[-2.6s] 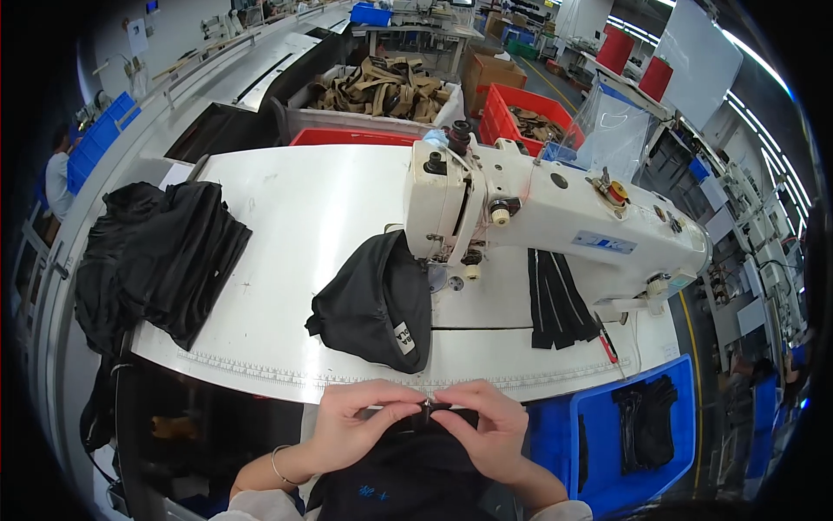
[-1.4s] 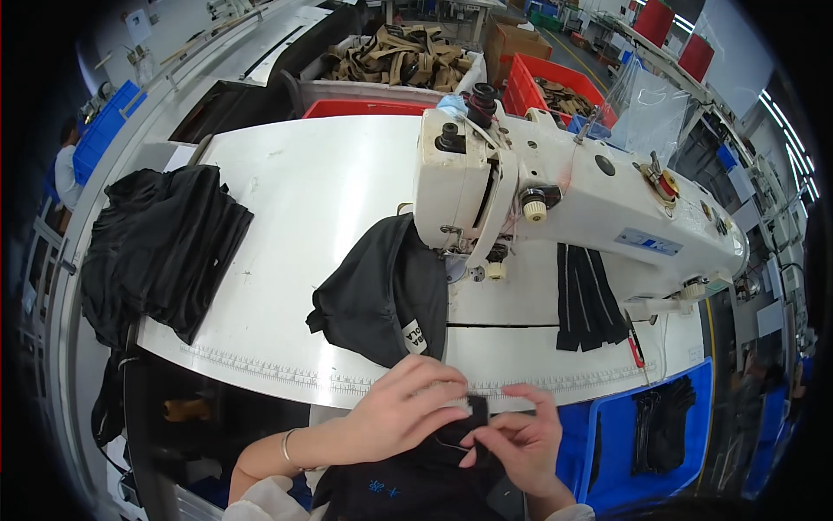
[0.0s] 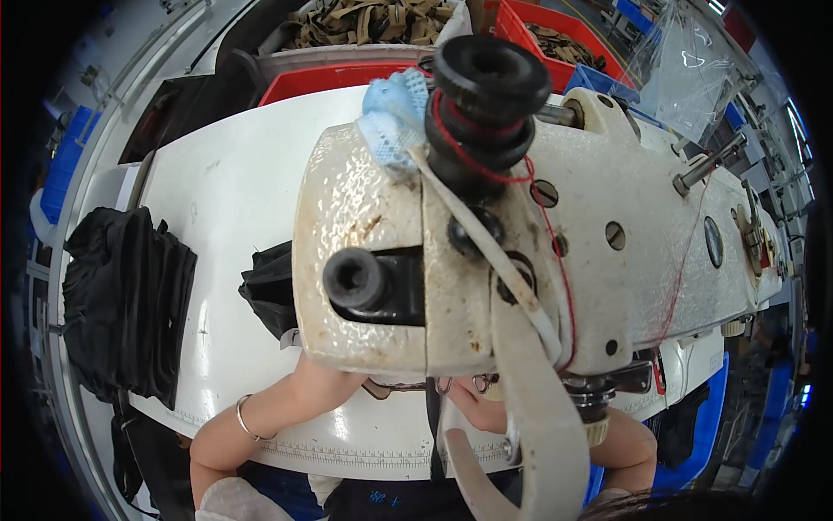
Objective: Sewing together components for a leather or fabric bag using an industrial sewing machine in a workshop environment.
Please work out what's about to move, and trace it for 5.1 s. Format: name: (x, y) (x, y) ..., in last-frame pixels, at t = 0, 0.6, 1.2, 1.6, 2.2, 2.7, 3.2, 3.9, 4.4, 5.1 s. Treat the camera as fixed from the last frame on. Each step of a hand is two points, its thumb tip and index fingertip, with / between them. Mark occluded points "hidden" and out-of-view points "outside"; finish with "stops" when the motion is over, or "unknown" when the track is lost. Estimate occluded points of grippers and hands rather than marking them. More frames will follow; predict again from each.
black fabric pouch with white label: (276, 289) (271, 292) (276, 295) (281, 296) (291, 311) (294, 292) (299, 286) (310, 306) (297, 341) (315, 374)
black zipper strip: (433, 406) (425, 409) (426, 409) (425, 405) (424, 404) (421, 395) (436, 394) (418, 388) (426, 414) (427, 432)
left hand: (376, 358)/(396, 342) (384, 371)/(409, 352) (384, 370)/(409, 350) (388, 371)/(411, 355) (394, 388)/(411, 361) (399, 365)/(415, 345) (402, 354)/(420, 335) (372, 363)/(372, 345) (384, 386)/(408, 359) (398, 405)/(412, 384)
right hand: (446, 377)/(447, 363) (440, 391)/(441, 374) (438, 386)/(432, 367) (454, 389)/(439, 371) (453, 388)/(433, 365) (462, 357)/(450, 342) (466, 366)/(451, 345) (448, 359)/(430, 347) (449, 409)/(438, 391) (450, 414)/(453, 408)

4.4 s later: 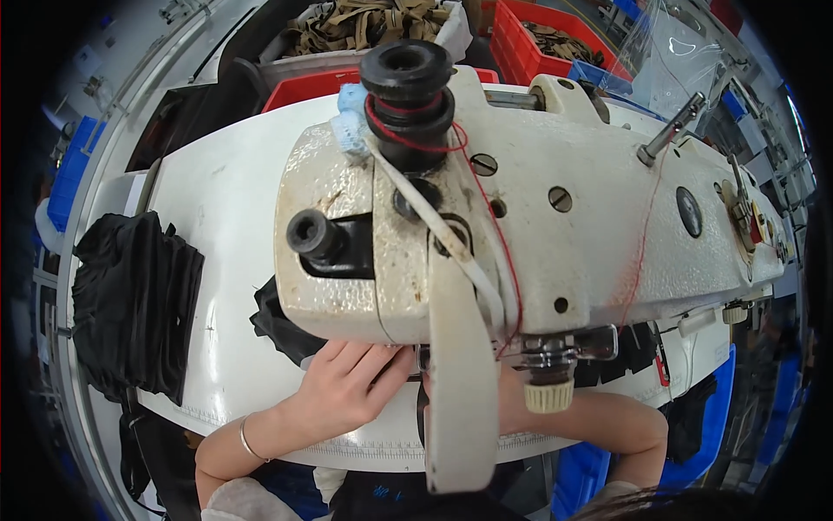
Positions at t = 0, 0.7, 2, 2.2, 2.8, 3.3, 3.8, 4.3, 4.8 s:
black fabric pouch with white label: (293, 332) (312, 367) (328, 334) (355, 356) (330, 325) (329, 344) (345, 357) (328, 368) (336, 364)
black zipper strip: (420, 404) (423, 422) (420, 389) (424, 396) (422, 400) (414, 427) (420, 388) (414, 422) (420, 388)
left hand: (378, 375)/(399, 348) (395, 398)/(407, 375) (343, 431)/(344, 427) (381, 468)/(379, 461) (346, 448)/(344, 443) (347, 465)/(350, 458) (322, 408)/(341, 388) (350, 476)/(344, 462) (375, 457)/(359, 446)
right hand: (445, 401)/(434, 383) (445, 405)/(447, 398) (429, 473)/(414, 433) (449, 475)/(423, 457) (434, 478)/(417, 458) (397, 466)/(392, 433) (378, 443)/(377, 433) (413, 485)/(421, 452) (443, 468)/(423, 454)

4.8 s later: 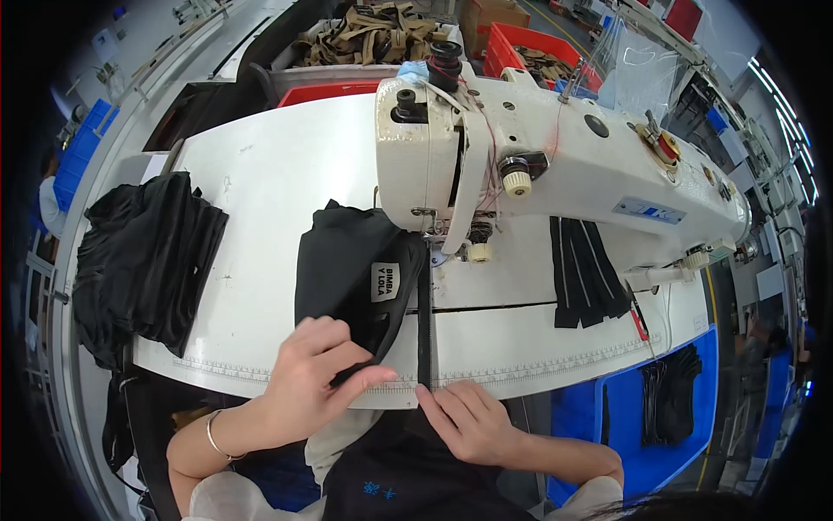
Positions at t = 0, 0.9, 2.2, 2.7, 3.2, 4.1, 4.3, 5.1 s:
black fabric pouch with white label: (359, 280) (369, 308) (367, 308) (369, 311) (366, 305) hidden hidden (330, 210)
black zipper strip: (424, 328) (431, 344) (429, 340) (429, 340) (428, 310) (463, 362) (461, 362) (435, 310)
left hand: (384, 375)/(371, 362) (398, 405)/(416, 383) (403, 402)/(416, 387) (403, 404)/(417, 388) (401, 356)/(420, 331) (382, 319)/(406, 295) (380, 318)/(404, 295) (391, 307)/(410, 287)
right hand: (443, 414)/(426, 391) (449, 424)/(441, 405) (450, 429)/(441, 406) (451, 432)/(441, 409) (451, 383)/(436, 362) (453, 322)/(436, 300) (451, 321)/(436, 295) (445, 311)/(428, 282)

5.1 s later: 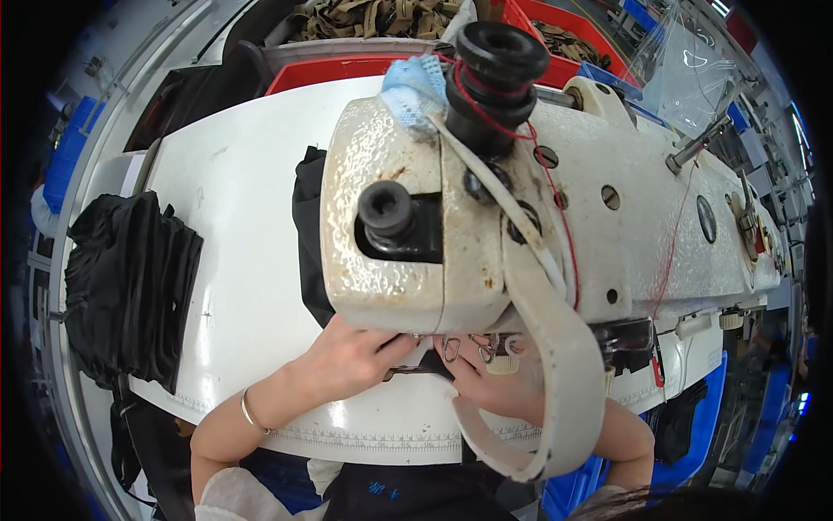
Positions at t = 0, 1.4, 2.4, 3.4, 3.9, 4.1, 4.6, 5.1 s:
black fabric pouch with white label: (312, 241) (268, 347) (290, 278) (299, 306) (286, 325) (296, 324) (301, 318) (290, 286)
black zipper strip: (440, 367) (401, 375) (421, 396) (444, 408) (444, 408) (444, 408) (444, 408) (428, 368)
left hand: (390, 354)/(412, 333) (364, 388)/(348, 345) (417, 279)/(427, 235) (223, 347)/(236, 340) (208, 271)/(225, 258) (243, 286)/(254, 262) (371, 370)/(385, 337) (384, 328)/(401, 307)
right hand: (452, 366)/(433, 332) (391, 336)/(387, 329) (469, 346)/(444, 329) (359, 322)/(352, 298) (367, 356)/(366, 333) (361, 359)/(365, 341) (371, 399)/(363, 357) (421, 454)/(403, 420)

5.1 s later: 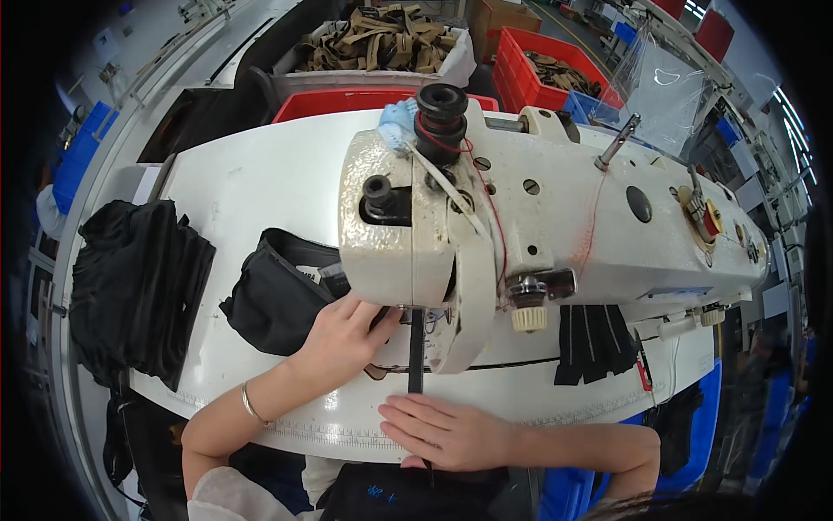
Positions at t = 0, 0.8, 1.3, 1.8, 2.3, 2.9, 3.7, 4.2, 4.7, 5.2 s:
black fabric pouch with white label: (293, 293) (251, 310) (242, 321) (243, 325) (257, 327) (259, 329) (268, 327) (271, 301) (270, 302) (273, 310)
black zipper strip: (416, 371) (409, 399) (410, 399) (411, 399) (412, 398) (412, 398) (412, 406) (410, 397) stops
left hand: (377, 334)/(392, 314) (368, 360)/(386, 337) (371, 363)/(388, 339) (374, 362)/(391, 340) (380, 359)/(396, 339) (386, 364)/(402, 341) (384, 369)/(404, 345) (379, 354)/(400, 334) (379, 363)/(405, 339) (389, 363)/(406, 343)
right hand: (410, 455)/(393, 419) (421, 364)/(403, 348) (423, 374)/(427, 356) (425, 366)/(431, 352) (429, 398)/(406, 378) (421, 396)/(403, 371) (434, 390)/(426, 373) (423, 379)/(412, 352) (425, 368)/(404, 343) (416, 393)/(395, 363)

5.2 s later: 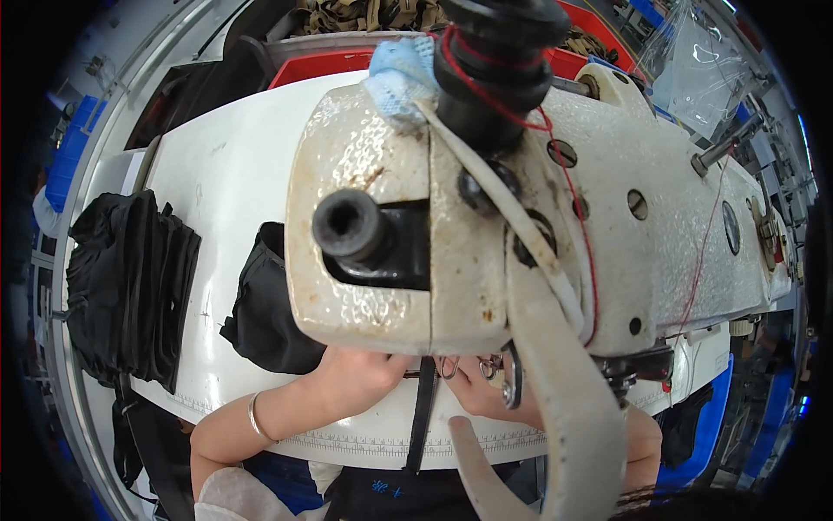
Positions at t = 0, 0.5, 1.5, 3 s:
black fabric pouch with white label: (265, 306) (269, 295) (282, 287) (293, 374)
left hand: (398, 360)/(416, 339) (391, 337)/(408, 317) (396, 326)/(411, 313) (399, 374)/(419, 357)
right hand: (427, 395)/(405, 362) (468, 353)/(467, 338) (463, 344)/(438, 341) (444, 378)/(440, 366)

